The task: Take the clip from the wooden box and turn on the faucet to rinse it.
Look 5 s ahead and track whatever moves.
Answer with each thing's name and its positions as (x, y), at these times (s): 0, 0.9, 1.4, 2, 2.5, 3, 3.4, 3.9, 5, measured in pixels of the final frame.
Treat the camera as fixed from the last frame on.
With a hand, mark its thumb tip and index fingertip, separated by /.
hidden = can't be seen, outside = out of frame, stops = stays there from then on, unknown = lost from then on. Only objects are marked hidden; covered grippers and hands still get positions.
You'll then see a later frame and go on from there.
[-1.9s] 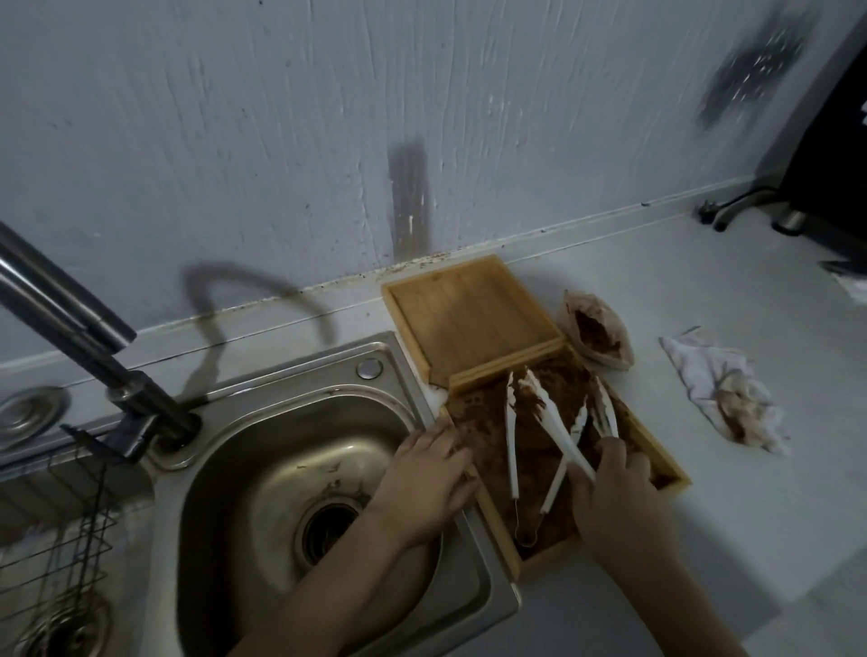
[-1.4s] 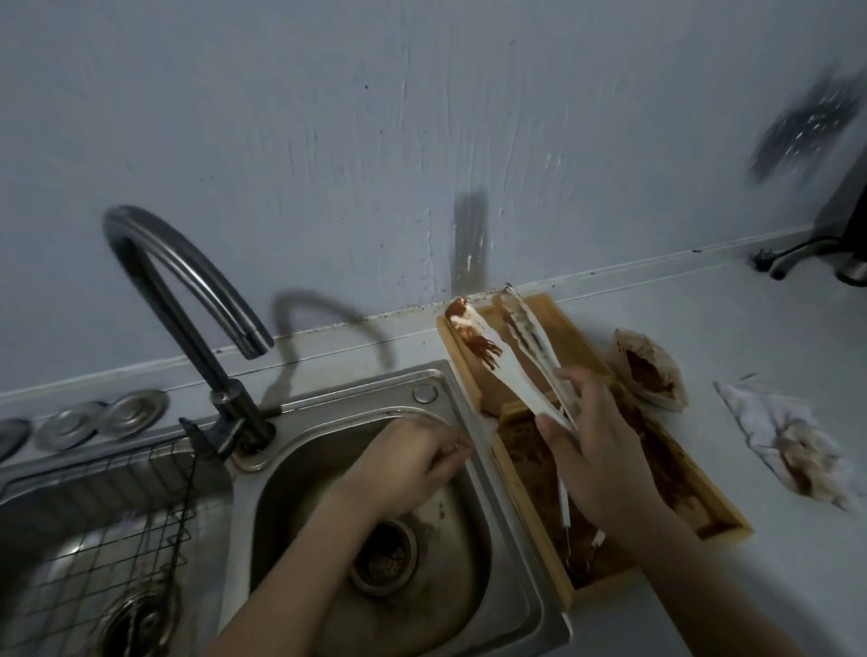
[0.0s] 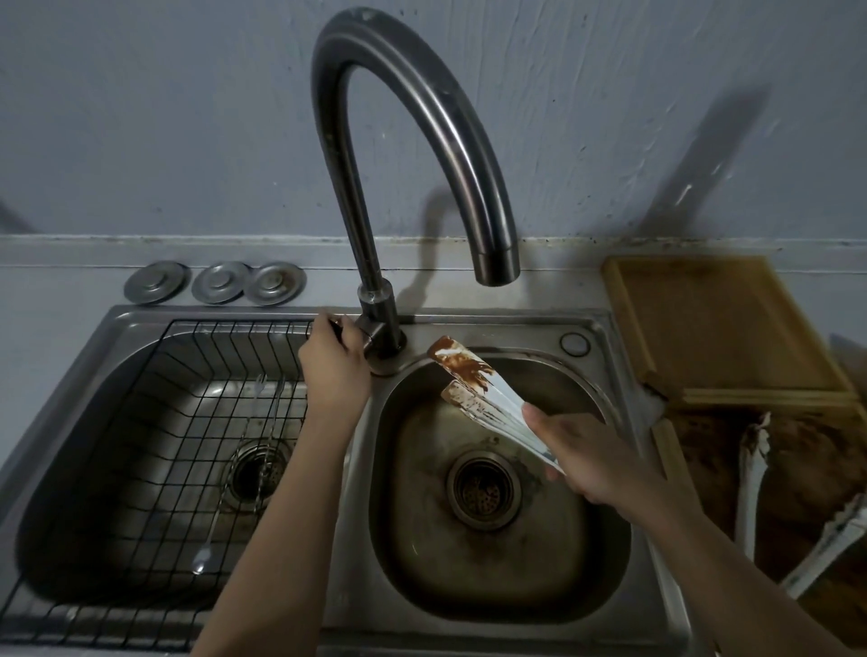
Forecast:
white plastic tongs: (509, 413) (515, 420) (510, 419) (494, 437) (507, 430) (513, 433) (519, 444) (516, 432) (523, 454)
left hand: (340, 317)/(348, 330) (329, 326)/(335, 329) (343, 327)/(338, 330) (485, 415)/(497, 426) (482, 389)/(514, 435) (481, 387)/(521, 445) (489, 391)/(531, 451) (448, 380)/(530, 442) (523, 450)/(489, 419)
right hand: (521, 403)/(534, 454) (533, 412)/(545, 472) (528, 414)/(544, 473) (506, 440)/(503, 486) (534, 446)/(532, 489) (539, 459)/(530, 482) (546, 469)/(531, 461) (550, 459)/(540, 489) (540, 474)/(571, 396)

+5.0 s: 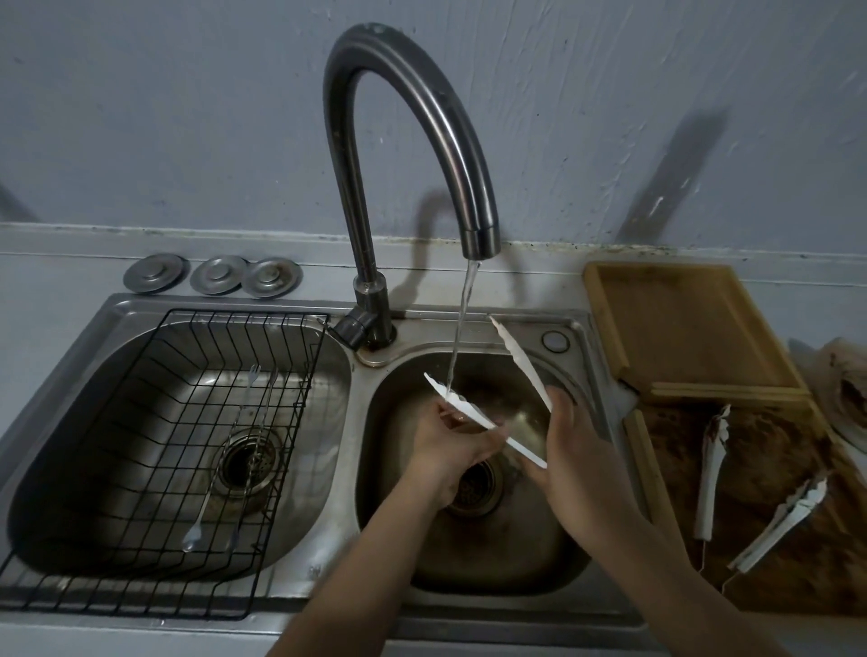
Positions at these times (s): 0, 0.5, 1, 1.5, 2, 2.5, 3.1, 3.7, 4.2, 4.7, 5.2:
white plastic tongs: (504, 436) (502, 428) (517, 429) (521, 437) (519, 443) (505, 440) (508, 434) (490, 424) (518, 410) (515, 406) (510, 407)
left hand: (504, 433)/(473, 406) (447, 393)/(446, 371) (468, 416)/(452, 378) (468, 415)/(469, 406) (460, 415)/(463, 421) (448, 387)/(450, 410) (464, 405)/(463, 389) (479, 398)/(426, 373) (462, 368)/(457, 374) (455, 358)/(460, 367) (428, 356)/(451, 378)
right hand: (519, 455)/(549, 382) (512, 448)/(549, 408) (531, 452)/(553, 421) (546, 459)/(570, 431) (543, 460)/(564, 433) (524, 460)/(544, 421) (525, 457)/(546, 426) (529, 442)/(527, 419) (566, 419)/(558, 413) (554, 428)/(546, 425) (557, 426)/(550, 431)

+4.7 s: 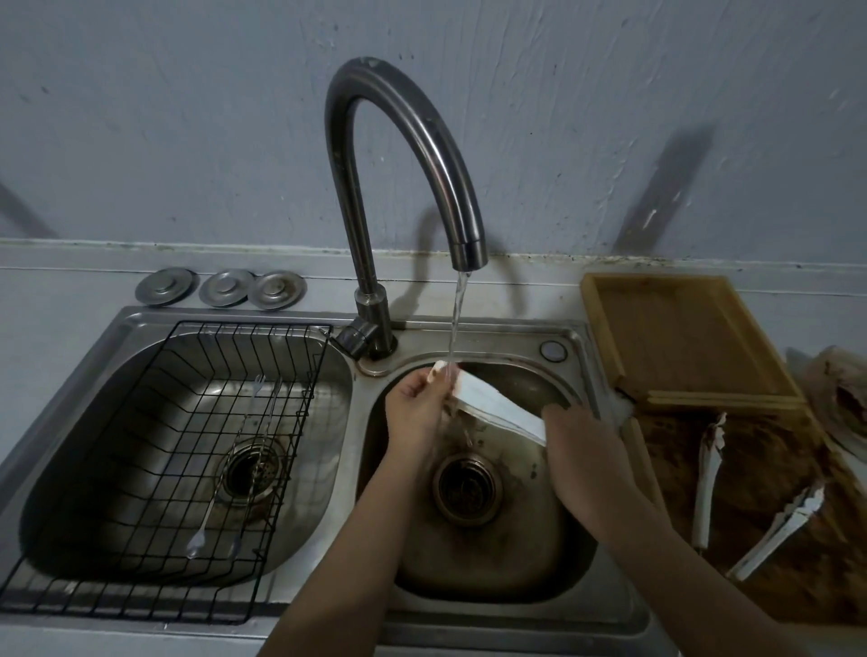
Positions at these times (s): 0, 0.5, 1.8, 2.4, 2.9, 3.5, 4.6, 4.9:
white plastic tongs: (511, 413) (506, 415) (465, 384) (462, 387) (476, 406) (511, 422) (516, 428) (528, 434)
left hand: (452, 367)/(457, 376) (426, 365)/(449, 387) (399, 346)/(404, 391) (413, 347)/(425, 374) (446, 394)/(426, 358) (464, 408)/(449, 387) (456, 405)/(451, 390) (469, 412)/(455, 395)
right hand: (550, 435)/(542, 432) (553, 434)/(545, 438) (472, 361)/(498, 378) (456, 385)/(477, 382) (509, 436)/(495, 408) (539, 431)/(545, 406) (564, 431)/(571, 404) (575, 433)/(584, 405)

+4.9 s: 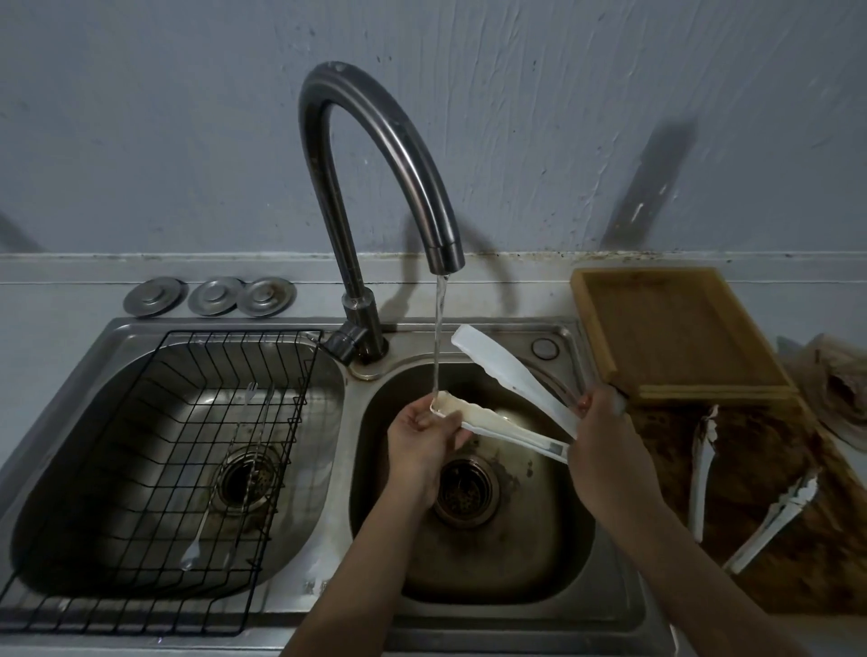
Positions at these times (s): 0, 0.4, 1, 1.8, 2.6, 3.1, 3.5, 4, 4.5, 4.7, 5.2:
white plastic tongs: (520, 433) (518, 434) (513, 434) (466, 418) (463, 399) (478, 391) (483, 401) (438, 374) (422, 374) (433, 387) (433, 421)
left hand: (461, 414)/(446, 396) (446, 411)/(444, 404) (432, 400)/(430, 419) (390, 367)/(376, 369) (380, 334)/(409, 323) (419, 388)/(414, 361) (428, 407)/(418, 385) (424, 407)/(399, 390) (408, 416)/(383, 404) (420, 426)/(396, 422) (418, 436)/(394, 438)
right hand: (567, 431)/(575, 402) (566, 432)/(576, 406) (564, 431)/(566, 406) (495, 477)/(480, 454) (486, 399)/(508, 439) (502, 412)/(529, 403) (510, 423)/(532, 397) (447, 380)/(492, 305) (409, 392)/(488, 304) (452, 359)/(495, 313) (440, 409)/(457, 386)

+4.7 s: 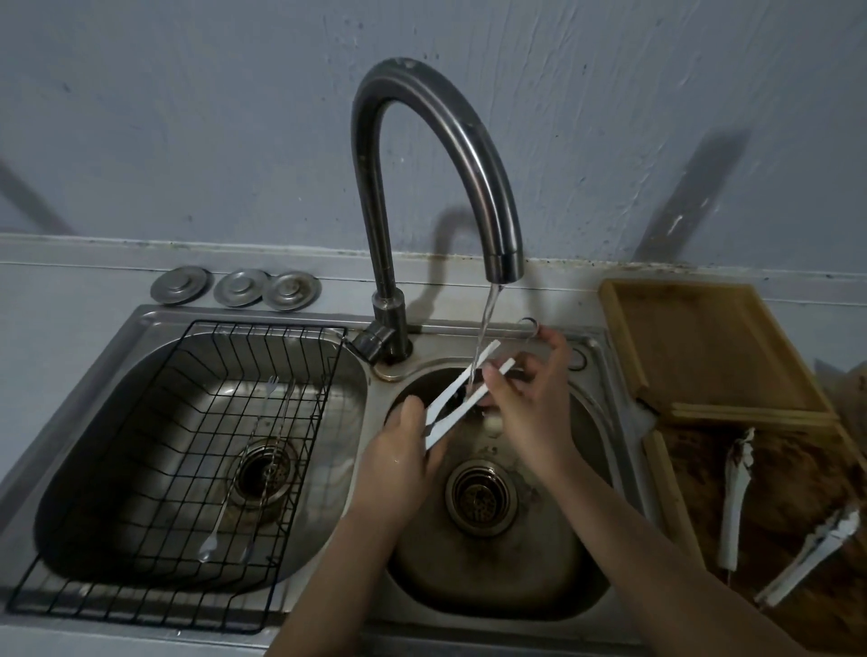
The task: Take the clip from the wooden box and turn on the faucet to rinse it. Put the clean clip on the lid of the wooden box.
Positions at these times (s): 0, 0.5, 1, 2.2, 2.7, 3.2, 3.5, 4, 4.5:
white plastic tongs: (465, 394) (462, 429) (446, 360) (519, 439) (726, 347) (701, 343) (683, 341) (690, 349) (690, 349)
metal faucet lever handle: (349, 347) (349, 347) (347, 344) (360, 330) (358, 337) stops
left hand: (448, 433)/(425, 427) (447, 443)/(420, 443) (342, 344)/(338, 316) (407, 358)/(344, 335) (610, 361)/(623, 355) (651, 368)/(648, 361) (639, 369)/(651, 361) (673, 421)/(680, 412) (665, 522)/(704, 513)
right hand: (486, 367)/(532, 322) (472, 417)/(489, 395) (470, 381)/(475, 415) (530, 435)/(540, 471) (720, 348)/(763, 353) (693, 347)/(748, 335) (671, 345)/(727, 338) (786, 427)/(803, 421) (720, 535)/(735, 557)

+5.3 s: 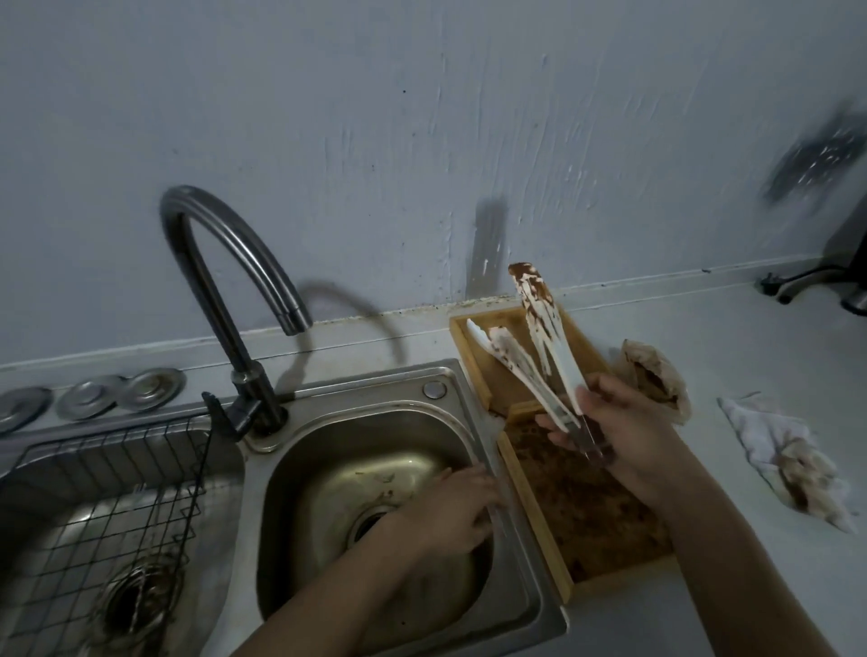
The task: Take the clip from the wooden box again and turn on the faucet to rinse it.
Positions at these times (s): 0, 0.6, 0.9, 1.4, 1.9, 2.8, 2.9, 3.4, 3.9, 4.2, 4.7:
white plastic tongs: (568, 371) (435, 462) (406, 466) (391, 464) (393, 464) (385, 465) (379, 465) (366, 482) (376, 490) (388, 487) (390, 484)
left hand: (488, 520)/(512, 500) (296, 420)/(301, 414) (229, 388)/(224, 382) (208, 393)/(225, 395) (199, 406)/(218, 401) (209, 409)/(207, 400) (229, 416)/(196, 405) (345, 459)/(351, 479) (365, 457)/(364, 482) (362, 458)/(359, 485) (315, 442)/(327, 468)
right hand: (572, 389)/(554, 390) (447, 425)/(453, 457) (412, 435)/(413, 474) (394, 450)/(392, 485) (396, 449)/(394, 480) (388, 453)/(395, 488) (382, 455)/(393, 489) (374, 482)/(382, 517) (382, 492)/(391, 526) (400, 493)/(415, 526) (404, 491)/(422, 522)

